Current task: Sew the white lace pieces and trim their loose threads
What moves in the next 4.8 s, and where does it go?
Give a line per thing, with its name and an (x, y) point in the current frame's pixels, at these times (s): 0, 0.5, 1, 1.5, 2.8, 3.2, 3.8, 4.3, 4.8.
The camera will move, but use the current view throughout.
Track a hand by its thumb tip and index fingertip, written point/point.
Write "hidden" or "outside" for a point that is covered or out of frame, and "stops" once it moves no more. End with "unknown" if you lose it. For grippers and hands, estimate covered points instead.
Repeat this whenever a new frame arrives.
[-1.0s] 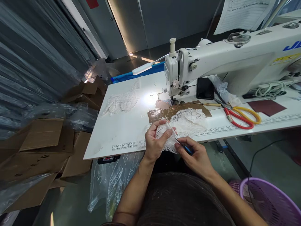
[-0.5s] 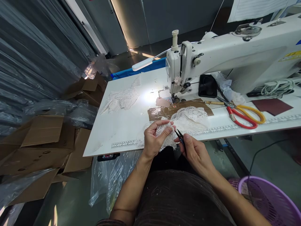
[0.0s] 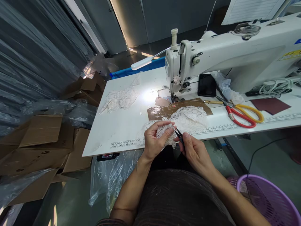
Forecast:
blue-handled thread snips: (181, 137) (181, 137) (179, 136) (179, 134) (177, 138) (176, 138) (176, 140) (183, 156) (177, 145)
white lace piece: (167, 135) (169, 136) (169, 135) (171, 137) (171, 140) (169, 142) (169, 144) (168, 156) (154, 156)
left hand: (175, 130)/(171, 123) (175, 132)/(173, 124) (176, 134)/(174, 125) (177, 134)/(176, 126) (175, 135)/(167, 121) (175, 135)/(167, 122) (175, 136)/(167, 124) (173, 151)/(166, 141) (163, 149)/(160, 143)
right hand: (183, 135)/(174, 143) (183, 133)/(174, 144) (181, 134)/(176, 146) (181, 133)/(178, 147) (178, 136)/(179, 152) (178, 137)/(179, 152) (176, 139)/(177, 153) (172, 169)/(178, 157) (164, 151)/(167, 148)

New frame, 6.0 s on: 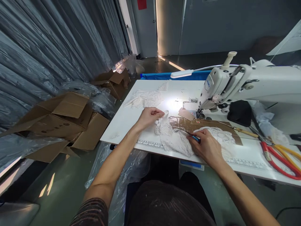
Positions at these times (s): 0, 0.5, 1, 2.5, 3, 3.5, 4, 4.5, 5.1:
blue-handled thread snips: (195, 138) (226, 136) (168, 113) (214, 142) (196, 145) (199, 153) (196, 151) (195, 148) (196, 148)
white lace piece: (172, 134) (163, 126) (153, 126) stops
white lace piece: (220, 141) (210, 149) (155, 123) (191, 146) (181, 143) (184, 143) (184, 142) (185, 144) (186, 144)
left hand: (165, 114)/(163, 116) (171, 115)/(166, 118) (141, 108)/(142, 106) (186, 137)/(182, 128) (183, 134)/(183, 130) (191, 139)/(187, 134) (191, 139)/(186, 132) (193, 141)/(190, 135) (193, 140)/(190, 135)
right hand: (189, 136)/(190, 136) (209, 137)/(211, 142) (159, 114)/(160, 119) (201, 141)/(199, 144) (186, 141)/(183, 145) (203, 150)/(191, 162) (201, 150)/(189, 162) stops

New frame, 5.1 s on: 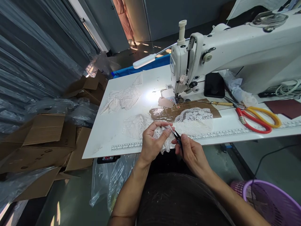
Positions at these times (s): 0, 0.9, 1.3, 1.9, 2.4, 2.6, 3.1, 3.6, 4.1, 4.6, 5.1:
blue-handled thread snips: (178, 137) (176, 135) (177, 136) (178, 137) (178, 137) (178, 136) (177, 136) (184, 144) (194, 137) (182, 141) (181, 140)
right hand: (181, 136)/(175, 152) (177, 134)/(176, 148) (180, 135)/(175, 149) (181, 135)/(176, 149) (180, 135)/(176, 150) (181, 135)/(175, 149) (179, 137)/(181, 151) (187, 137)/(180, 151) (181, 138)/(184, 141) (184, 139)/(179, 152) (184, 140)/(178, 151)

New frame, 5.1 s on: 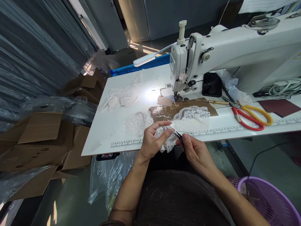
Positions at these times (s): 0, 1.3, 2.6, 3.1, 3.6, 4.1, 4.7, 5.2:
blue-handled thread snips: (179, 136) (179, 138) (184, 132) (185, 139) (179, 136) (178, 135) (178, 133) (176, 132)
white lace piece: (167, 139) (166, 139) (169, 146) (164, 134) (166, 133) (166, 134) (167, 132) (168, 135)
left hand: (173, 131)/(171, 124) (172, 132)/(165, 121) (165, 137)/(163, 134) (167, 129)/(162, 121) (170, 129)/(166, 122) (171, 129)/(167, 122) (173, 130)/(169, 123) (174, 132)/(171, 124)
right hand: (182, 136)/(177, 147) (184, 135)/(180, 148) (174, 134)/(173, 137) (177, 137)/(174, 138) (182, 135)/(177, 149) (181, 134)/(175, 147) (182, 132)/(177, 147) (178, 132)/(174, 144)

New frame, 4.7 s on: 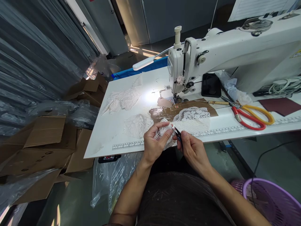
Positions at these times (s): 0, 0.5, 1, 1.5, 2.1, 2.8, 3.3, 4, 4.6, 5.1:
blue-handled thread snips: (178, 134) (176, 133) (176, 135) (176, 135) (178, 137) (176, 140) (179, 141) (175, 133) (208, 113) (235, 134)
white lace piece: (167, 134) (168, 136) (169, 138) (169, 139) (170, 140) (166, 140) (166, 141) (166, 138) (166, 134) (139, 126)
white lace piece: (192, 119) (192, 119) (192, 119) (192, 119) (192, 119) (192, 119) (192, 119) (192, 119) (192, 119) (194, 130)
left hand: (173, 131)/(169, 124) (174, 133)/(170, 125) (172, 131)/(169, 124) (173, 132)/(171, 127) (176, 135)/(173, 128) (175, 136)/(167, 123) (173, 135)/(166, 126) (173, 131)/(165, 123) (172, 119)/(171, 109) (182, 126)/(193, 120)
right hand: (182, 133)/(177, 148) (177, 133)/(174, 145) (177, 134)/(174, 146) (177, 133)/(175, 147) (179, 137)/(179, 150) (176, 137)/(182, 153) (180, 139)/(179, 151) (176, 134)/(175, 145) (202, 111)/(203, 111) (208, 131)/(204, 126)

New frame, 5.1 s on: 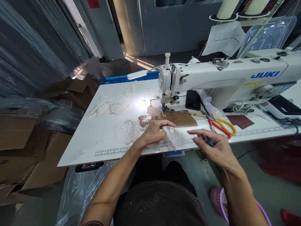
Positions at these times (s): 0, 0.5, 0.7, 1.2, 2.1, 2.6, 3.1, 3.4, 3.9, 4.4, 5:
blue-handled thread snips: (208, 141) (184, 141) (182, 139) (170, 143) (167, 140) (166, 138) (166, 138) (167, 139) (166, 139) (166, 140) (169, 143)
white lace piece: (178, 137) (163, 140) (162, 142) (154, 137) (156, 138) stops
left hand: (168, 133)/(177, 128) (158, 128)/(160, 122) (142, 137)/(157, 129) (159, 134)/(156, 128) (163, 135)/(161, 128) (164, 137)/(163, 129) (163, 134)/(162, 130) (164, 135)/(162, 129) (163, 135)/(159, 126) (164, 135)/(157, 124) (164, 135)/(157, 125)
right hand: (188, 138)/(186, 134) (173, 139)/(177, 149) (170, 138)/(177, 151) (170, 140)/(163, 144) (170, 137)/(162, 147) (169, 136)/(163, 148) (169, 137)/(163, 149) (169, 137)/(163, 149) (168, 138)/(165, 152) (168, 138)/(163, 151) (172, 141)/(167, 151)

